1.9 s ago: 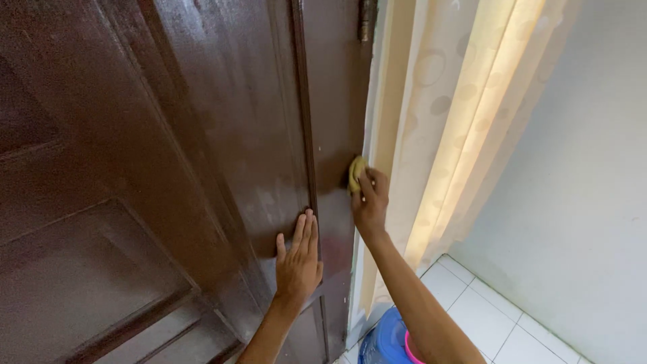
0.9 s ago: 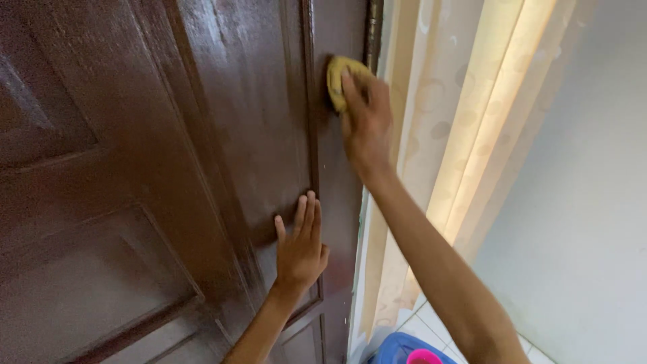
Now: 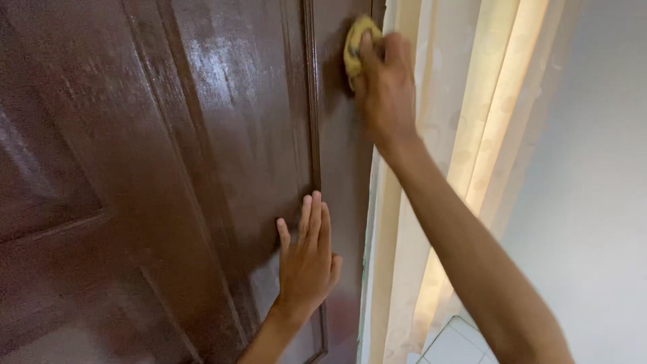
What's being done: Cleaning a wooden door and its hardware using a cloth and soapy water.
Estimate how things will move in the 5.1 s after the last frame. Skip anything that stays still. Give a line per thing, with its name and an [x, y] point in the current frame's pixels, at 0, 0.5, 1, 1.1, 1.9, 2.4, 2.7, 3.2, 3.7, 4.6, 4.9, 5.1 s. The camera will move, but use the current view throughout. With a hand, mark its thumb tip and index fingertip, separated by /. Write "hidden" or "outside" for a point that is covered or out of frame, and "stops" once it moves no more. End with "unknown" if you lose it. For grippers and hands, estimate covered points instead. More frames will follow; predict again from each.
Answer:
yellow cleaning cloth: [359, 49] [357, 143] [355, 81] [350, 99] [367, 46] [357, 123] [373, 64] [367, 150] [335, 100] [364, 158] [369, 219] [367, 247]
left hand: [328, 250]/[322, 204] [330, 209]/[318, 155] [335, 208]/[323, 154] [335, 210]/[322, 153] [328, 208]/[324, 155] [323, 207]/[324, 158] [323, 209]/[325, 158] [325, 212]/[321, 156] [324, 255]/[320, 204] [331, 274]/[320, 224] [325, 272]/[319, 222] [326, 271]/[318, 221]
right hand: [357, 67]/[361, 33] [355, 139]/[362, 139] [355, 98]/[356, 75] [350, 115]/[353, 88] [378, 62]/[373, 35] [366, 137]/[365, 115] [377, 79]/[376, 62] [371, 155]/[374, 153] [345, 124]/[333, 91] [371, 179]/[371, 153] [369, 234]/[369, 215] [369, 261]/[368, 246]

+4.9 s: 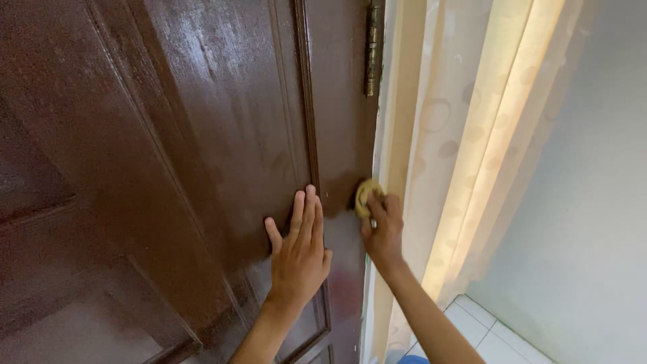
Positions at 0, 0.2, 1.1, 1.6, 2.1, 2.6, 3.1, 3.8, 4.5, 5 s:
yellow cleaning cloth: [368, 197] [365, 225] [356, 229] [339, 185] [333, 267] [327, 212] [332, 269] [336, 315] [354, 301] [360, 335]
left hand: [319, 247]/[315, 198] [321, 247]/[314, 197] [318, 246]/[318, 196] [323, 261]/[311, 212] [312, 289]/[305, 243] [308, 290]/[305, 246] [323, 349]/[312, 305] outside/[313, 339] outside/[310, 337] [352, 357]/[354, 322]
right hand: [367, 212]/[368, 193] [365, 238]/[366, 223] [356, 245]/[358, 230] [341, 205]/[342, 182] [331, 283]/[326, 263] [337, 225]/[336, 202] [330, 284]/[330, 267] [333, 328]/[333, 318] [358, 307]/[357, 304] [366, 336]/[361, 326]

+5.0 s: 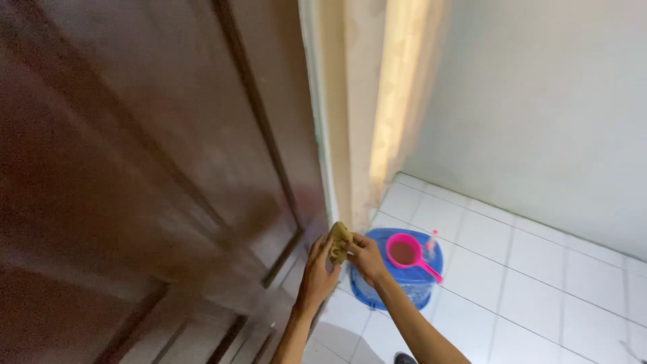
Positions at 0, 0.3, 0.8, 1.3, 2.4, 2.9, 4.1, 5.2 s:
yellow cleaning cloth: [339, 243] [391, 240] [421, 229] [410, 232] [408, 234] [415, 231] [404, 231] [402, 241]
left hand: [337, 263]/[330, 234] [383, 245]/[384, 233] [411, 223]/[411, 218] [404, 232]/[402, 229] [412, 233]/[405, 231] [413, 228]/[414, 222] [405, 225]/[404, 226] [398, 237]/[401, 236]
right hand: [344, 242]/[337, 235] [401, 243]/[393, 232] [433, 236]/[429, 228] [417, 245]/[414, 234] [407, 245]/[407, 244] [421, 230]/[417, 230] [407, 232]/[405, 230] [397, 252]/[401, 249]

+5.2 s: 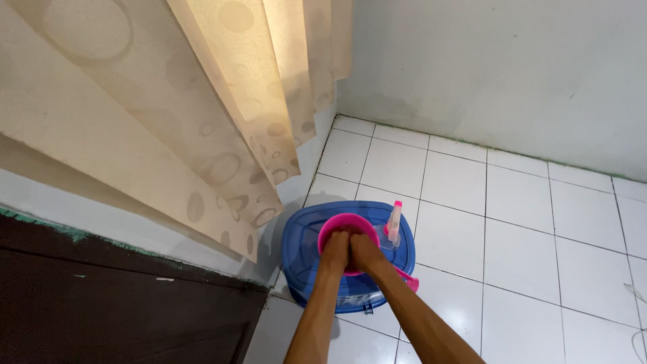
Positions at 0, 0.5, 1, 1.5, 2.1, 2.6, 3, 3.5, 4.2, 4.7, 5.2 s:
yellow cleaning cloth: [350, 241] [357, 220] [356, 250] [349, 246] [364, 234] [360, 252] [357, 247] [363, 234] [372, 237] [366, 230] [371, 234]
left hand: [344, 236]/[348, 233] [357, 217]/[356, 210] [351, 254]/[357, 243] [346, 245]/[348, 241] [357, 231]/[354, 224] [352, 251]/[353, 250] [351, 248]/[355, 247] [362, 239]/[361, 215] [353, 235]/[356, 220] [364, 230]/[361, 219] [365, 252]/[359, 222]
right hand: [345, 261]/[350, 252] [361, 223]/[361, 215] [357, 255]/[351, 248] [352, 258]/[351, 258] [378, 226]/[369, 222] [361, 265]/[358, 259] [352, 265]/[352, 254] [367, 241]/[364, 229] [389, 247]/[392, 238] [372, 250]/[376, 232] [380, 238]/[372, 224]

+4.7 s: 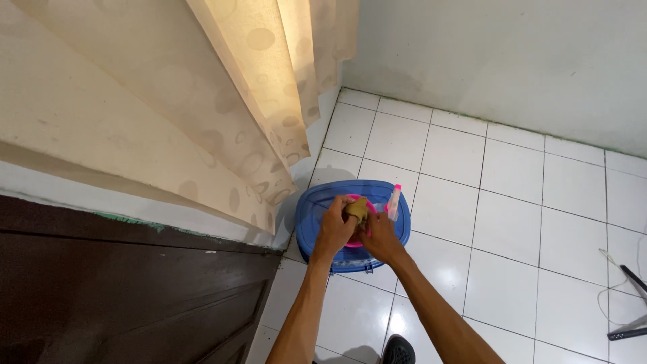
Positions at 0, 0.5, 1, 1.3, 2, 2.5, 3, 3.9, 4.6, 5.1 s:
yellow cleaning cloth: [357, 211] [360, 215] [353, 222] [353, 228] [350, 222] [351, 236] hidden hidden [346, 220] hidden
left hand: [354, 212]/[351, 201] [354, 233]/[349, 203] [341, 219]/[343, 212] [345, 222]/[350, 215] [347, 228]/[347, 215] [347, 236]/[355, 215] [343, 232]/[344, 229] [343, 234]/[341, 233] [332, 231]/[341, 210] [346, 228]/[350, 206]
right hand: [362, 231]/[367, 214] [369, 220]/[363, 206] [359, 239]/[360, 220] [347, 247]/[349, 212] [345, 241]/[348, 218] [347, 244]/[345, 237] [344, 256]/[344, 240] [342, 239]/[345, 226] [350, 230]/[346, 213] [346, 245]/[344, 238]

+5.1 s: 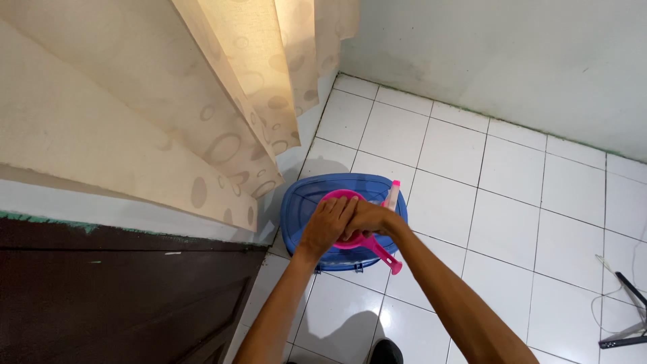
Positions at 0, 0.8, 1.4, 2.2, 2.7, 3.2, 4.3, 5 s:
yellow cleaning cloth: hidden hidden [347, 218] [363, 219] hidden hidden [358, 211] hidden
left hand: [349, 220]/[354, 198] [343, 226]/[343, 223] [353, 232]/[346, 214] [354, 217]/[362, 203] [352, 206]/[352, 206] [351, 226]/[350, 222] [352, 206]/[358, 188] [357, 228]/[373, 196]
right hand: [347, 238]/[345, 231] [348, 223]/[348, 218] [347, 225]/[350, 212] [359, 226]/[354, 225] [349, 229]/[356, 222] [355, 221]/[360, 218] [353, 223]/[347, 207] [364, 231]/[361, 226]

